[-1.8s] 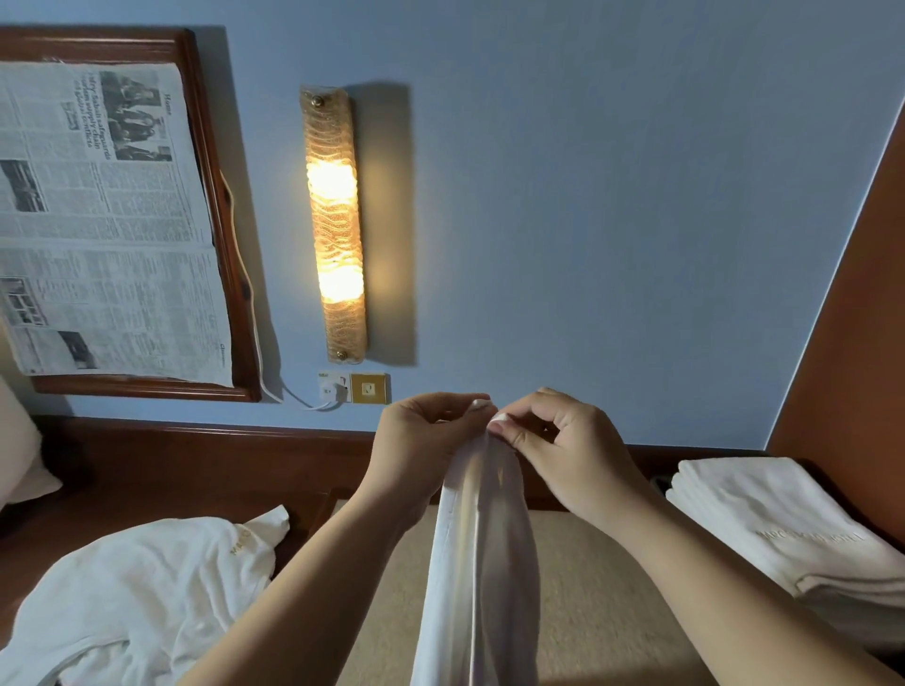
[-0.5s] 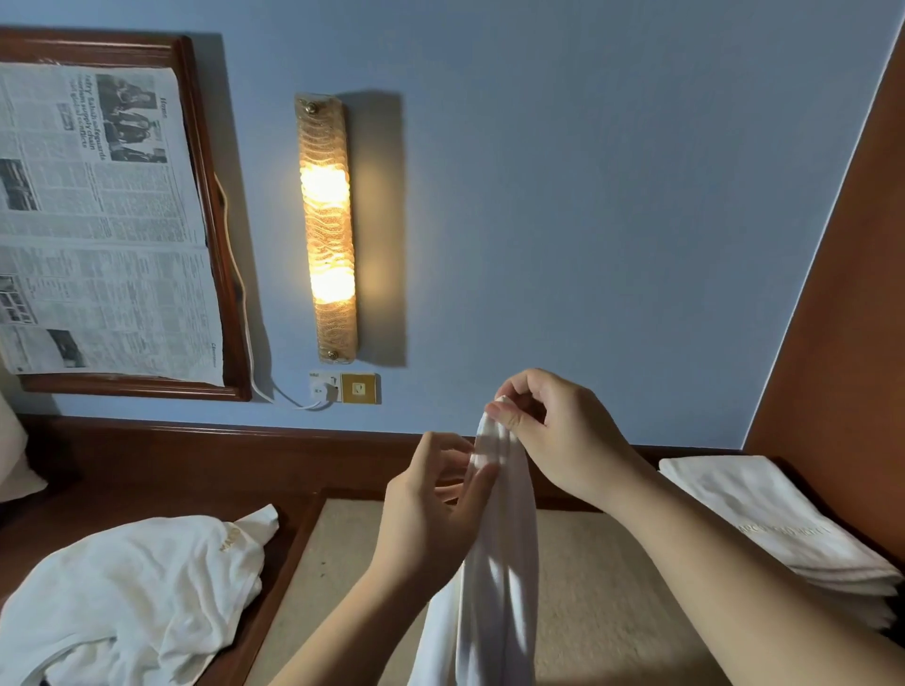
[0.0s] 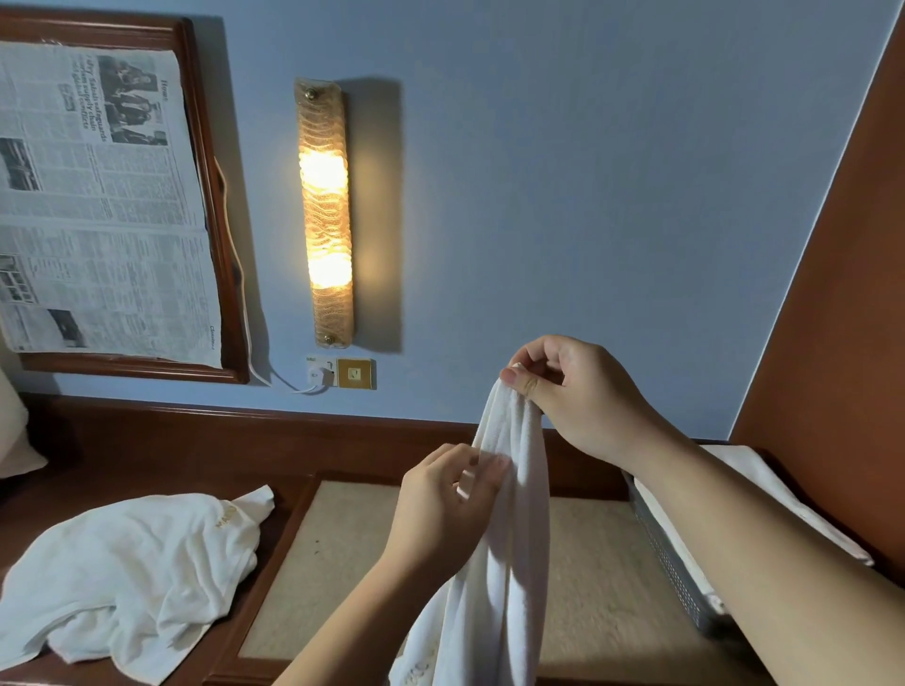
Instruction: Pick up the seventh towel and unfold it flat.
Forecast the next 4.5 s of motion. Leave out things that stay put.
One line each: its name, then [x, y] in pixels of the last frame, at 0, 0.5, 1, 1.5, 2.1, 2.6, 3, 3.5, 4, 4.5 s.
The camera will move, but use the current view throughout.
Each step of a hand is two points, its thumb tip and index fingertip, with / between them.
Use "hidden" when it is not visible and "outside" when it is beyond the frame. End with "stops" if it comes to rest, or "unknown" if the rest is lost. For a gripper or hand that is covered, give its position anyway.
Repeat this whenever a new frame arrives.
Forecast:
white towel: [488, 552] [505, 579] [432, 608] [425, 603] [422, 612] [401, 615] [350, 589] [404, 606] [428, 598] [396, 629]
left hand: [499, 457]/[491, 484] [453, 410]/[432, 449] [465, 480]/[406, 475] [373, 547]/[350, 594] [352, 507]/[353, 506] [362, 455]/[343, 469] [389, 427]/[388, 438] [369, 474]/[345, 505] [365, 497]/[321, 526] [403, 478]/[356, 492]
right hand: [506, 369]/[513, 374] [556, 422]/[535, 392] [518, 440]/[508, 448] [490, 395]/[496, 409] [555, 425]/[520, 448] [498, 424]/[471, 438] [398, 466]/[415, 437] [433, 428]/[446, 437] [507, 431]/[520, 439] [440, 549]/[441, 463]

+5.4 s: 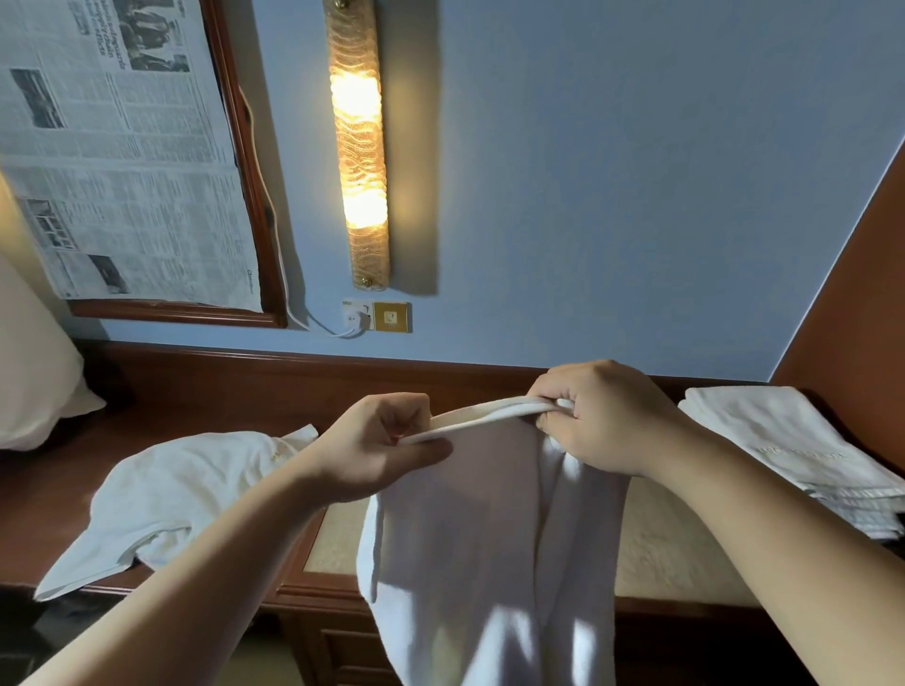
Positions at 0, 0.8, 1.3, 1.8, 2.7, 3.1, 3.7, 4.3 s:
white towel: [495, 552] [515, 553] [508, 553] [544, 571] [524, 616] [553, 609] [548, 602] [499, 648]
left hand: [451, 445]/[414, 451] [445, 463]/[434, 478] [436, 480]/[430, 504] [524, 464]/[494, 432] [533, 466]/[525, 453] [541, 430]/[528, 416] [484, 412]/[483, 399] [349, 480]/[369, 471]
right hand: [544, 413]/[541, 422] [549, 396]/[554, 411] [566, 393]/[587, 413] [544, 419]/[548, 433] [578, 490]/[584, 486] [602, 464]/[640, 493] [632, 470]/[648, 495] [618, 537]/[691, 535]

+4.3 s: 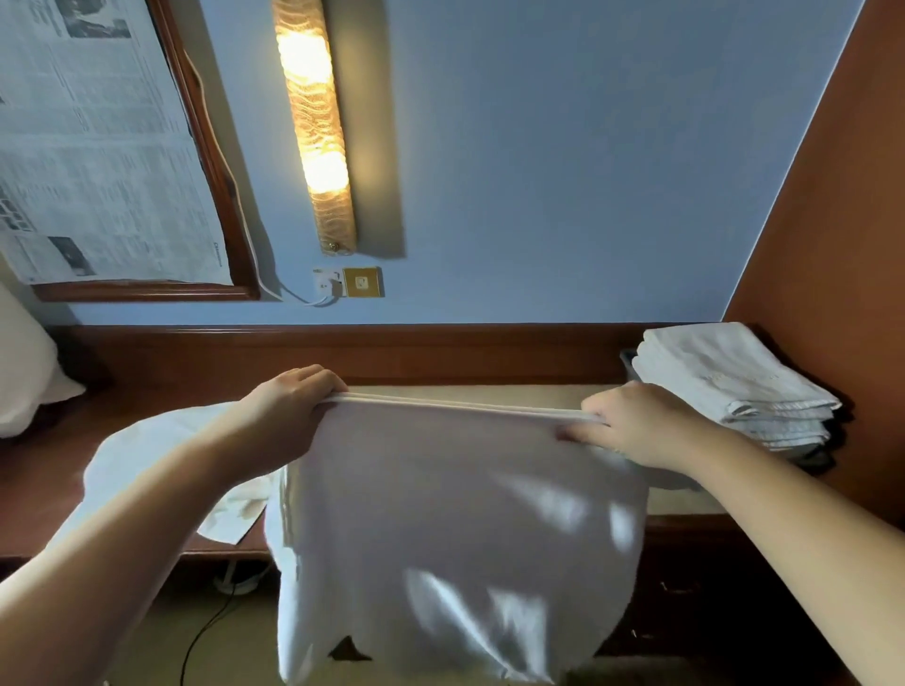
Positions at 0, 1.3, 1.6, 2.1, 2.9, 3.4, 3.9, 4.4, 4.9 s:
white towel: [460, 530] [507, 521] [492, 498] [466, 461] [460, 470] [462, 470] [464, 465] [457, 456] [456, 457]
left hand: [322, 409]/[339, 400] [404, 450]/[363, 448] [385, 429]/[363, 432] [368, 405]/[380, 398] [378, 398]/[380, 397] [382, 386]/[383, 383] [390, 375]/[378, 377] [368, 386]/[362, 388] [358, 384]/[345, 395]
right hand: [556, 431]/[620, 428] [594, 451]/[634, 438] [583, 426]/[603, 428] [545, 394]/[560, 394] [540, 392]/[549, 398] [538, 379]/[551, 384] [539, 375]/[555, 380] [475, 399]/[486, 388] [467, 399]/[484, 387]

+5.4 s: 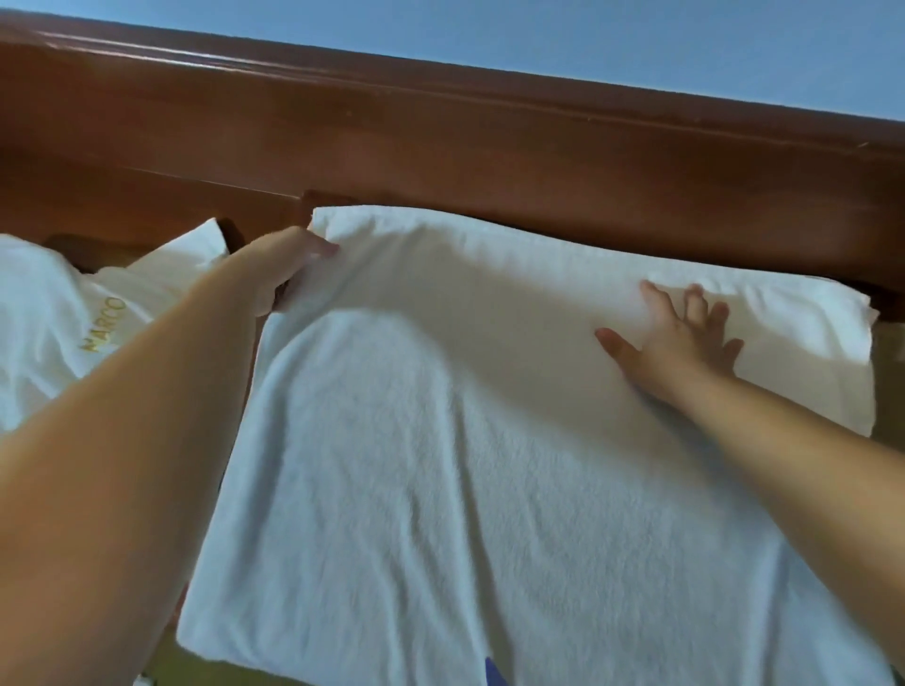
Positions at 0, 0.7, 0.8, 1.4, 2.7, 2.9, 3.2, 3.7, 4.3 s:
white towel: [530, 474] [544, 487] [552, 493] [502, 473] [559, 505] [570, 520] [586, 542] [577, 550] [555, 539]
left hand: [340, 253]/[323, 266] [254, 319]/[251, 338] [248, 322]/[242, 330] [667, 456]/[595, 376] [727, 609]/[672, 497] outside/[702, 580] outside/[707, 582] outside/[648, 601] [247, 658]/[217, 612]
right hand: [600, 327]/[648, 284] [598, 331]/[643, 289] [596, 330]/[640, 289] [832, 346]/[876, 348] [889, 619]/[898, 629] outside outside outside [333, 620]/[299, 588]

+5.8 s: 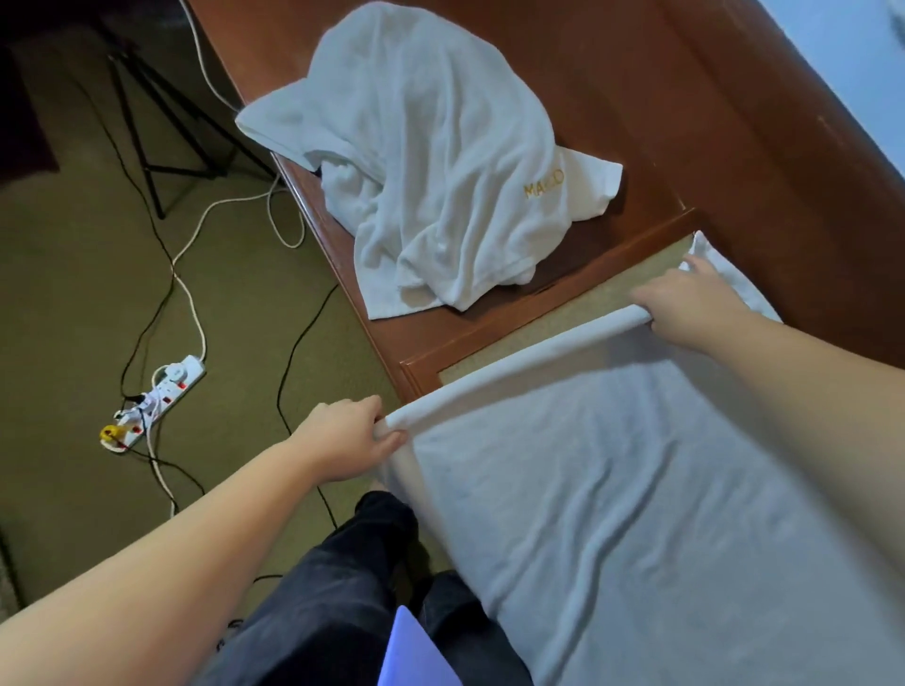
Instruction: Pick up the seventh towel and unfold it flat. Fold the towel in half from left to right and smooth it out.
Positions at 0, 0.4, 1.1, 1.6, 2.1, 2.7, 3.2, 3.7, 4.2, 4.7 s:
white towel: [665, 509] [709, 513] [737, 594] [745, 627] [746, 634] [733, 635] [723, 626] [723, 641] [730, 640] [740, 633]
left hand: [406, 429]/[373, 431] [448, 411]/[436, 410] [518, 536]/[513, 531] [618, 620]/[588, 593] [695, 515]/[729, 539] [706, 537]/[722, 537] [719, 511]/[736, 525] [813, 508]/[814, 506] [874, 542]/[880, 540] outside
right hand: [669, 316]/[659, 323] [715, 311]/[701, 316] [854, 422]/[833, 403] [809, 534]/[847, 539] [665, 564]/[671, 562] [620, 587]/[609, 600] [569, 612]/[560, 651] outside outside outside

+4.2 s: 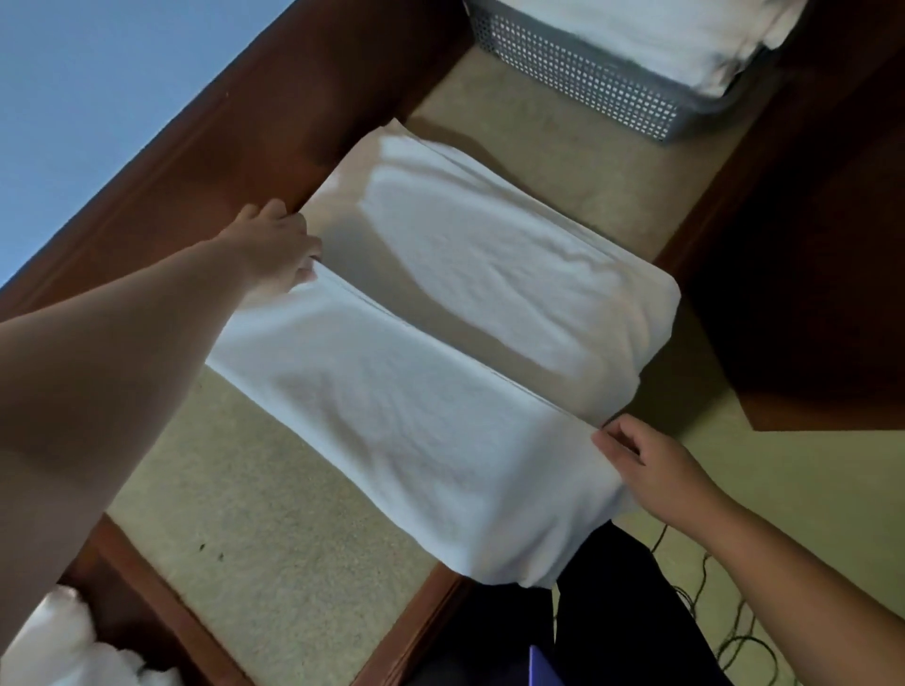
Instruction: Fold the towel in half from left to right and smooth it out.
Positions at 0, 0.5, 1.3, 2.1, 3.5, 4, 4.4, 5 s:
white towel: [445, 354] [438, 345] [451, 340] [447, 336] [467, 328] [447, 360] [411, 385] [406, 386]
left hand: [315, 272]/[316, 258] [306, 219]/[298, 216] [332, 193]/[327, 179] [346, 321]/[295, 288] [547, 263]/[532, 236] [330, 181]/[332, 183] [226, 257]/[229, 247] [227, 271]/[274, 307]
right hand: [595, 436]/[602, 450] [613, 425]/[627, 448] [638, 423]/[636, 438] [463, 512]/[437, 457] [626, 310]/[652, 284] [612, 358]/[606, 339] [523, 478]/[511, 456] [468, 476]/[465, 465]

